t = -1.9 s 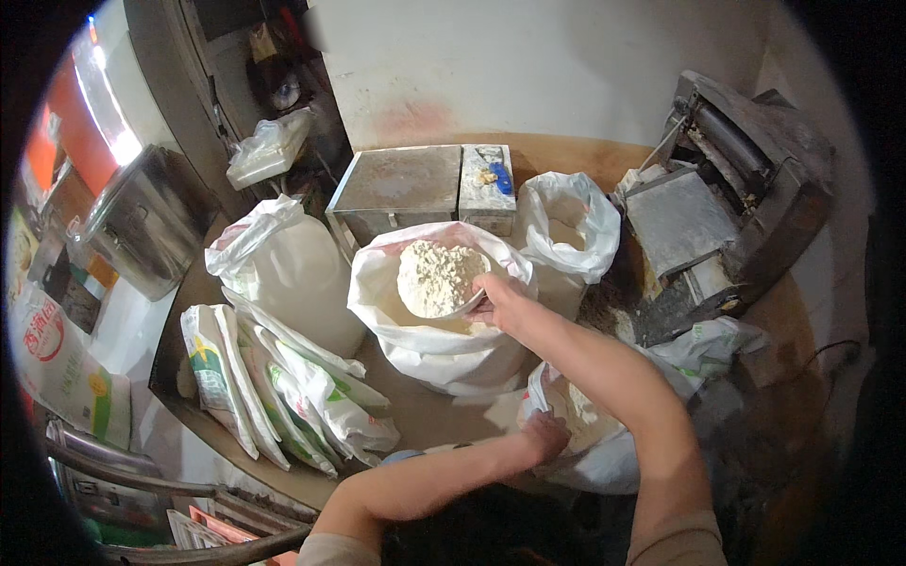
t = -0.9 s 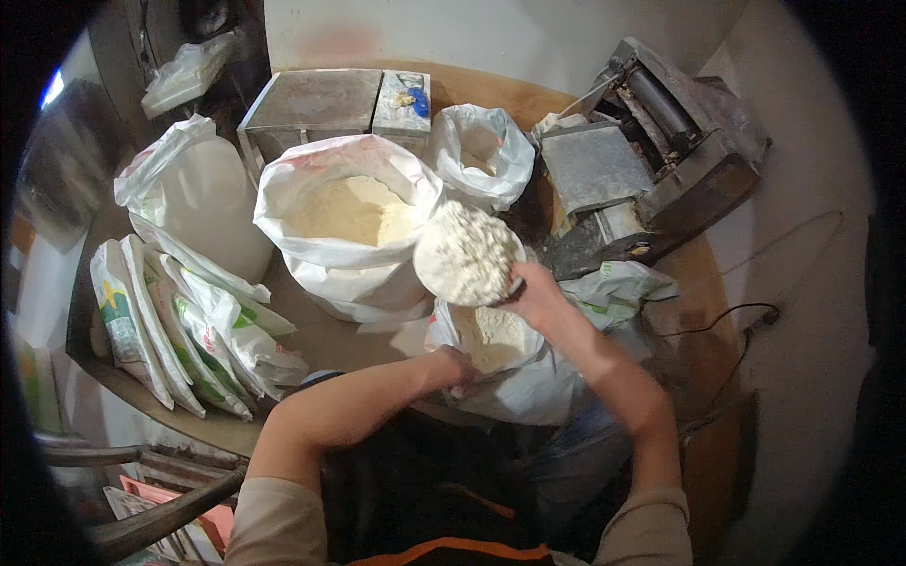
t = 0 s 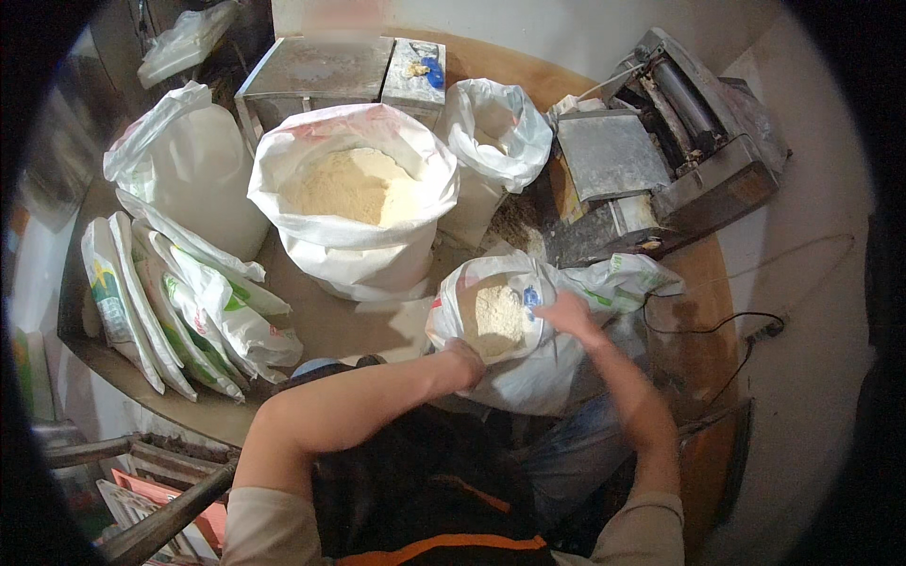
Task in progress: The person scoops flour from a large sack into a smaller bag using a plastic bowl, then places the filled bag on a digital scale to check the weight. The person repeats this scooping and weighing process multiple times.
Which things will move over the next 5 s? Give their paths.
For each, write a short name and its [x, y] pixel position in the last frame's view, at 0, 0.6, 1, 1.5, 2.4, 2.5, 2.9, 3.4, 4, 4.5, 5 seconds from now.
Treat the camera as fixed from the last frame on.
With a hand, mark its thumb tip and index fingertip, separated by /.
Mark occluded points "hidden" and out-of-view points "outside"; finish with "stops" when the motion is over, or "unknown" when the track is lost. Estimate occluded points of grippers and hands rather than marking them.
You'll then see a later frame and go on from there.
white bowl with blue pattern: [510, 314] [445, 167] [333, 195] [350, 205] [342, 215] [339, 209] [349, 185] [361, 178] [484, 229] [504, 311] [521, 308]
white woven flour bag with orange label: [510, 334] [510, 332] [487, 336] [470, 331] [495, 333] [496, 334] [500, 337] [503, 338] [510, 344] [504, 334] [509, 334]
left hand: [461, 386]/[464, 379] [483, 376]/[483, 371] [480, 370]/[477, 363] [476, 378]/[477, 358] [485, 367]/[483, 357] [483, 361]/[480, 353] [474, 357]/[471, 352] [470, 363]/[469, 353] [469, 399]/[473, 390] stops
right hand: [536, 310]/[555, 307] [484, 171]/[472, 143] [339, 195]/[321, 184] [364, 196]/[361, 192] [363, 217]/[364, 214] [365, 210]/[367, 208] [386, 189]/[383, 190] [397, 187]/[395, 183] [525, 253]/[520, 252] [506, 332]/[528, 319] [548, 309]/[564, 295]

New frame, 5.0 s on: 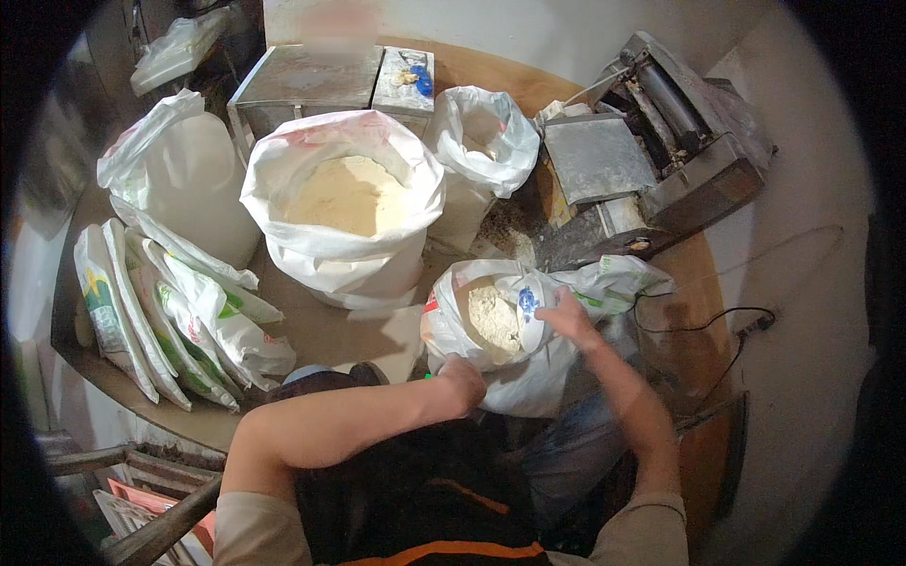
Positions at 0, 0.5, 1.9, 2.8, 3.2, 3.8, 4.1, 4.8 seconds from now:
white bowl with blue pattern: [512, 311] [453, 169] [346, 197] [335, 218] [339, 188] [389, 174] [494, 253] [492, 315]
white woven flour bag with orange label: [501, 337] [505, 334] [462, 325] [492, 336] [496, 339] [502, 338] [502, 348] [505, 336]
left hand: [463, 399]/[462, 394] [477, 391]/[478, 380] [471, 378]/[469, 366] [475, 367]/[473, 359] [473, 362]/[468, 356] [464, 373]/[466, 366] [465, 382]/[468, 375] [462, 369]/[460, 358]
right hand: [539, 311]/[555, 297] [493, 185]/[483, 148] [359, 200]/[361, 193] [358, 219]/[359, 216] [376, 198]/[371, 194] [436, 195]/[432, 195] [529, 277]/[521, 273] [504, 327]/[513, 320]

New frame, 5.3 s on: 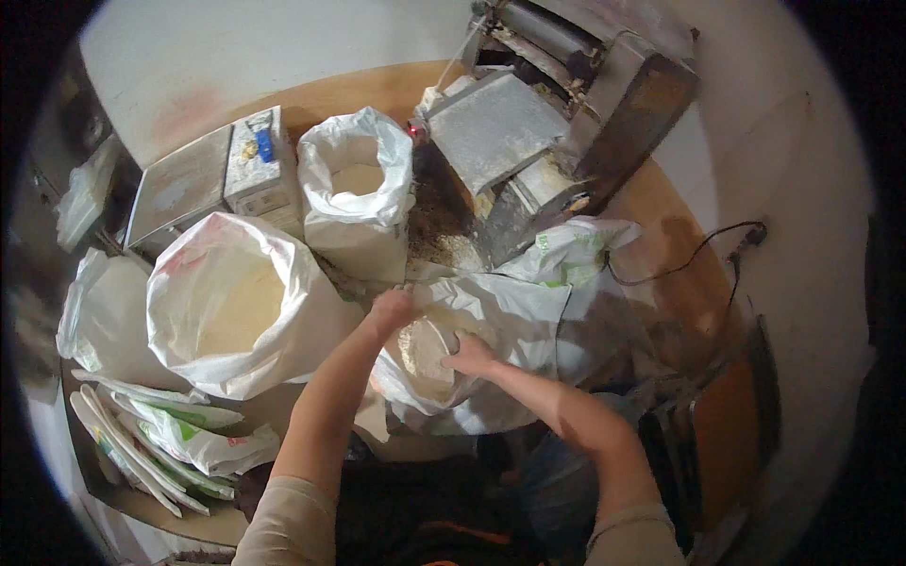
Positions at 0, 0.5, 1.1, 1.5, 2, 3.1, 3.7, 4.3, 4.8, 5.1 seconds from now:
white bowl with blue pattern: [429, 347] [426, 370] [432, 345] [450, 334] [468, 328] [475, 319] [267, 232] [257, 307] stops
white woven flour bag with orange label: [456, 354] [443, 355] [452, 365] [444, 387] [455, 383] [430, 413] [445, 381] [451, 372] [454, 359] [453, 355]
left hand: [415, 308]/[408, 292] [390, 336]/[387, 328] [388, 374]/[379, 352] [406, 422]/[404, 417] [415, 416]/[419, 409] [360, 367]/[366, 357] [401, 376]/[405, 372] [414, 368]/[406, 354] [437, 288]/[425, 267] [435, 307]/[430, 298]
right hand: [443, 363]/[457, 336] [445, 381]/[461, 350] [440, 355]/[460, 329] [458, 341]/[471, 314] [478, 332]/[486, 300] [489, 320]/[492, 294] [267, 223]/[283, 215] [446, 334]/[441, 318] [457, 401]/[467, 391] [410, 421]/[407, 409]

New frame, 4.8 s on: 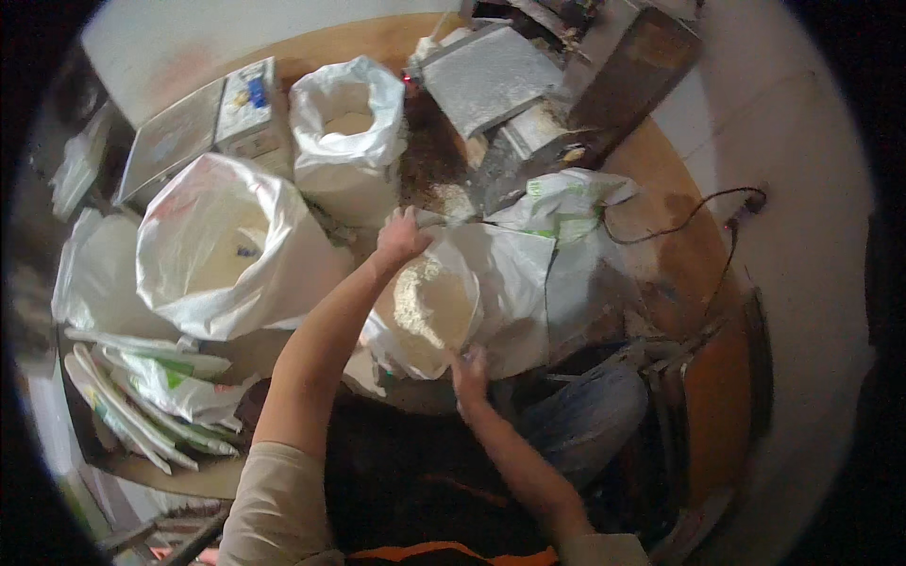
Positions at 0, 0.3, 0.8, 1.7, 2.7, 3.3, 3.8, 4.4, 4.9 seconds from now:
white woven flour bag with orange label: [442, 304] [438, 304] [456, 285] [594, 185] [514, 202] [509, 218] [491, 221] [515, 196] [526, 234]
left hand: [426, 232]/[415, 211] [424, 253]/[420, 244] [436, 199]/[431, 204] [509, 35]/[494, 47] [360, 56]/[336, 60] [331, 52]/[309, 59] [373, 19]/[347, 27] [450, 10]/outside [380, 20]/outside
right hand: [444, 347]/[455, 339] [396, 368]/[394, 356] [470, 349]/[464, 351] [750, 293]/[755, 267] [761, 167]/[754, 149] [773, 169]/[758, 144] [725, 146]/[693, 96] [609, 31]/[591, 5] [483, 30]/[452, 8]

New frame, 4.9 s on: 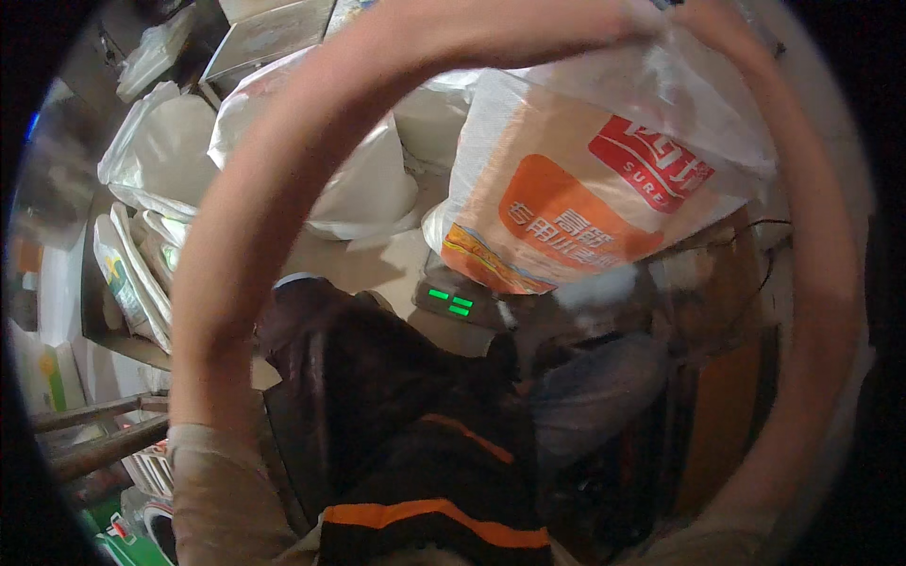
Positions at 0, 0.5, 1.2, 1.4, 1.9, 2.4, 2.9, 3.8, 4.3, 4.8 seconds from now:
white bowl with blue pattern: [305, 153] [305, 153] [317, 164] [312, 166] [256, 172] [279, 147] [269, 98] outside [679, 86] [661, 88]
white woven flour bag with orange label: [587, 177] [586, 141] [586, 141] [586, 141] [586, 141] [586, 141] [586, 141] [584, 163] [595, 162] [595, 162]
left hand: outside [404, 140]/[390, 102] [396, 224]/[392, 192] [401, 237]/[398, 208] [413, 242]/[414, 214] [413, 260]/[412, 238] [411, 258]/[408, 244] outside/[525, 5] outside outside
right hand: outside [236, 112]/[233, 107] [324, 155]/[329, 158] [318, 160]/[324, 165] [280, 175]/[283, 174] [301, 155]/[302, 155] [298, 108]/[296, 111] [735, 49]/[716, 32] [722, 120]/[713, 116] [708, 102]/[705, 102]

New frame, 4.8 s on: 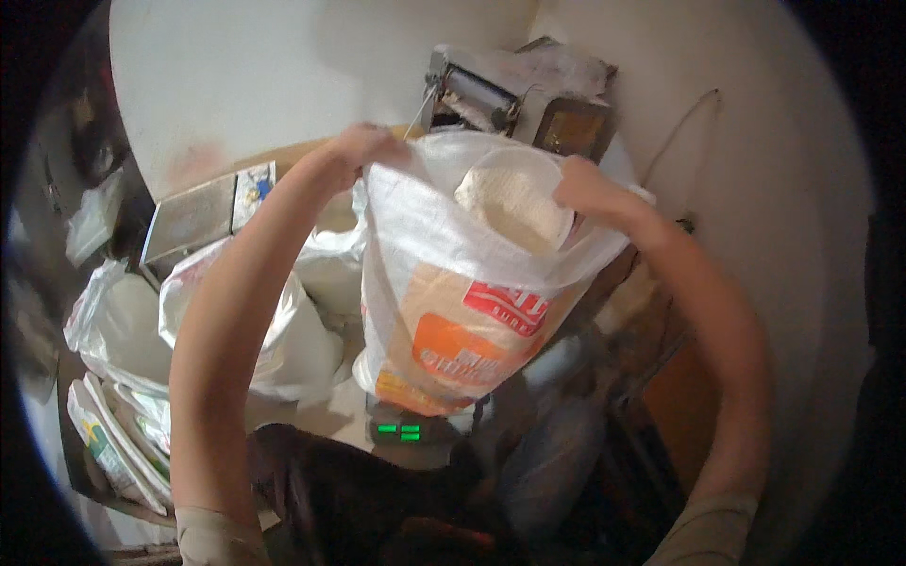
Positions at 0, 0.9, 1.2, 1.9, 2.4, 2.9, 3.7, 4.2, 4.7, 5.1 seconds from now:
white bowl with blue pattern: [517, 202] [537, 194] [534, 194] [532, 185] [359, 125] [254, 310] [241, 343] [238, 330] [239, 305] [197, 238]
left hand: [408, 144]/[407, 150] [341, 309]/[342, 314] [345, 317]/[346, 319] [350, 321]/[347, 324] [363, 360]/[356, 356] [367, 368]/[368, 365] [379, 386]/[380, 369] [365, 391]/[363, 384] [364, 386]/[366, 381] [357, 389]/[351, 384]
right hand: [561, 192]/[560, 193] [575, 184]/[571, 177] [578, 181]/[566, 168] [577, 160]/[564, 144] [376, 79]/[385, 80] [267, 287]/[270, 294] [252, 340]/[250, 336] [257, 322]/[255, 319] [264, 304]/[261, 304] [232, 229]/[227, 238]

